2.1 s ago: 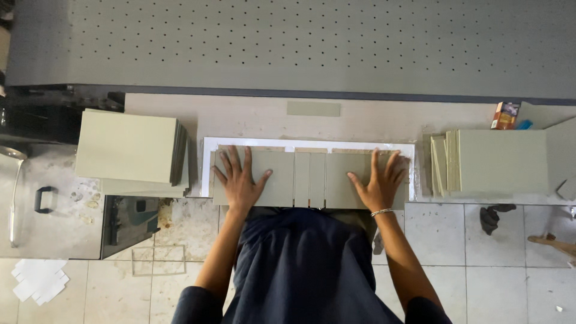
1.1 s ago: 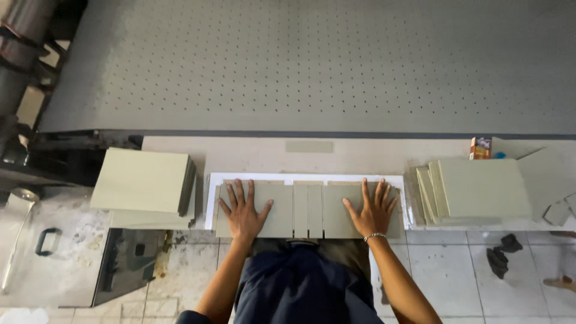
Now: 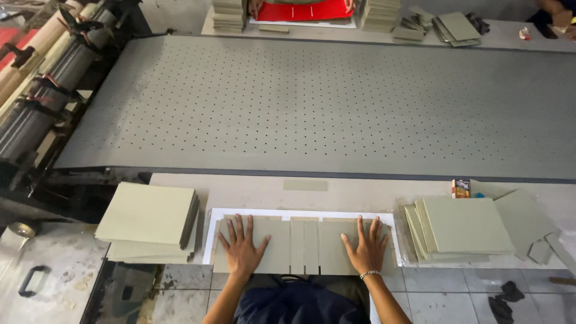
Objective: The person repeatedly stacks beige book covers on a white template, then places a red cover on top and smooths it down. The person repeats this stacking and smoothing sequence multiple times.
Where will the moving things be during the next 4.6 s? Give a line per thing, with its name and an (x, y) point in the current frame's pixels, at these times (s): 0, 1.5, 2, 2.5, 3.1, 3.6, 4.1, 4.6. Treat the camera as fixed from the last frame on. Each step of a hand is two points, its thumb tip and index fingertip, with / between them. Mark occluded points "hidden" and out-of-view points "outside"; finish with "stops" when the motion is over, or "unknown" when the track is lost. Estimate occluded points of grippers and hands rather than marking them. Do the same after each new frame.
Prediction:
left hand: (270, 239)/(250, 217) (265, 245)/(249, 217) (266, 246)/(268, 221) stops
right hand: (343, 238)/(361, 217) (355, 234)/(370, 215) (337, 232)/(341, 222) (326, 237)/(333, 221) (328, 237)/(333, 222) (328, 237)/(333, 222) (348, 223)/(350, 213) (250, 184)/(251, 168)

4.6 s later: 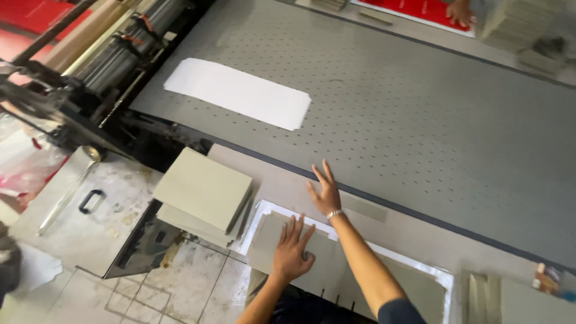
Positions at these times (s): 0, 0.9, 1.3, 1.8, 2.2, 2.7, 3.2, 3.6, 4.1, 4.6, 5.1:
red cover sheet with white back: (238, 94) (289, 150) (406, 227) (429, 264) (374, 277) (373, 276) (362, 277) (350, 274) (345, 275) stops
left hand: (309, 256)/(314, 226) (310, 231)/(297, 206) (312, 199)/(313, 192) (269, 206)/(259, 188) (254, 226)/(264, 220) (258, 224)/(265, 217) (255, 227)/(266, 217) stops
right hand: (309, 183)/(314, 166) (323, 185)/(319, 177) (478, 230)/(488, 244) (535, 279)/(535, 267) (442, 303)/(441, 292) (442, 301)/(441, 293) (434, 299)/(436, 295) (438, 298)/(439, 293) stops

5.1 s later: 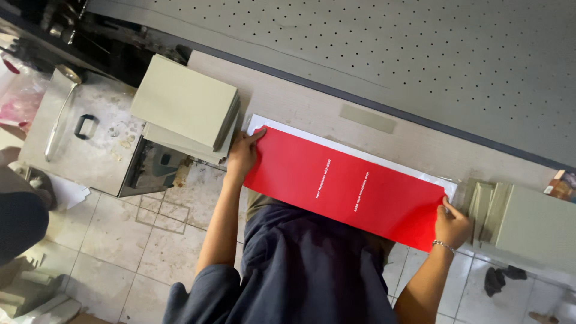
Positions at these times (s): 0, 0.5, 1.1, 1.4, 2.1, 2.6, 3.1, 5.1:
red cover sheet with white back: (342, 186) (345, 185) (345, 185) (345, 185) (345, 185) (351, 186) (379, 142) outside
beige cover board: hidden hidden hidden hidden hidden hidden (325, 134) outside
beige cover board: hidden hidden hidden hidden hidden hidden (459, 178) outside
narrow beige spine strip: hidden hidden hidden hidden hidden hidden (380, 152) outside
narrow beige spine strip: hidden hidden hidden hidden hidden hidden (400, 158) outside
beige cover board: (540, 227) (540, 227) (540, 227) (540, 227) (540, 227) (540, 227) (540, 227) (554, 236)
left hand: (251, 145)/(264, 130) (277, 149)/(268, 126) (359, 177)/(355, 155) (305, 157)/(294, 140) (293, 153)/(288, 132) (328, 205)/(345, 201) (256, 111)/(259, 106) (300, 179)/(314, 184)
right hand: (443, 205)/(446, 199) (325, 163)/(336, 145) (409, 181)/(441, 171) (410, 180)/(440, 170) (396, 186)/(428, 174) (359, 212)/(349, 194) (478, 186)/(482, 185) (528, 253)/(534, 231)

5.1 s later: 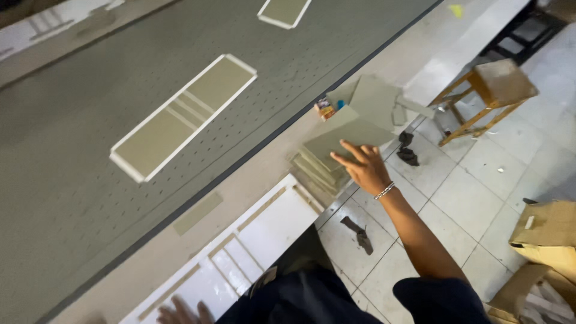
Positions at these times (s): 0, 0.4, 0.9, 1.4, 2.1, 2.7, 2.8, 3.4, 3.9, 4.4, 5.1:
beige cover board: (347, 140) (293, 219) (283, 219) (280, 219) (279, 219) stops
beige cover board: outside outside outside outside (186, 306) (191, 301) stops
narrow beige spine strip: (198, 212) (198, 212) (198, 212) (198, 212) (198, 212) (198, 212) (198, 212) (198, 212) (199, 202) (230, 225) (244, 251)
left hand: (202, 304)/(205, 301) (201, 291)/(175, 284) (172, 307)/(153, 295) outside (226, 308)/(225, 290) (245, 296)/(228, 281) (236, 285)/(221, 269) (198, 283)/(157, 286) stops
right hand: (349, 163)/(331, 155) (291, 254)/(280, 255) (287, 247)/(269, 251) (284, 259)/(268, 251) (281, 260)/(268, 249) (273, 256)/(268, 250) (270, 254)/(267, 249) (261, 239)/(267, 196) (211, 204)/(198, 188) (240, 236)/(236, 220) (251, 265)/(249, 245)

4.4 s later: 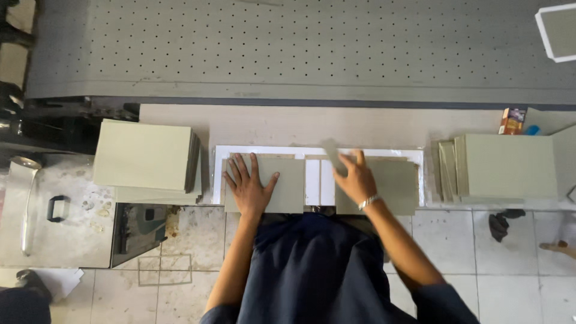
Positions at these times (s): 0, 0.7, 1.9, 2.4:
narrow beige spine strip: (336, 157) (327, 186) stops
right hand: (334, 172)/(340, 158) (322, 200)/(331, 185) (327, 183)/(342, 154) (367, 163)/(388, 145)

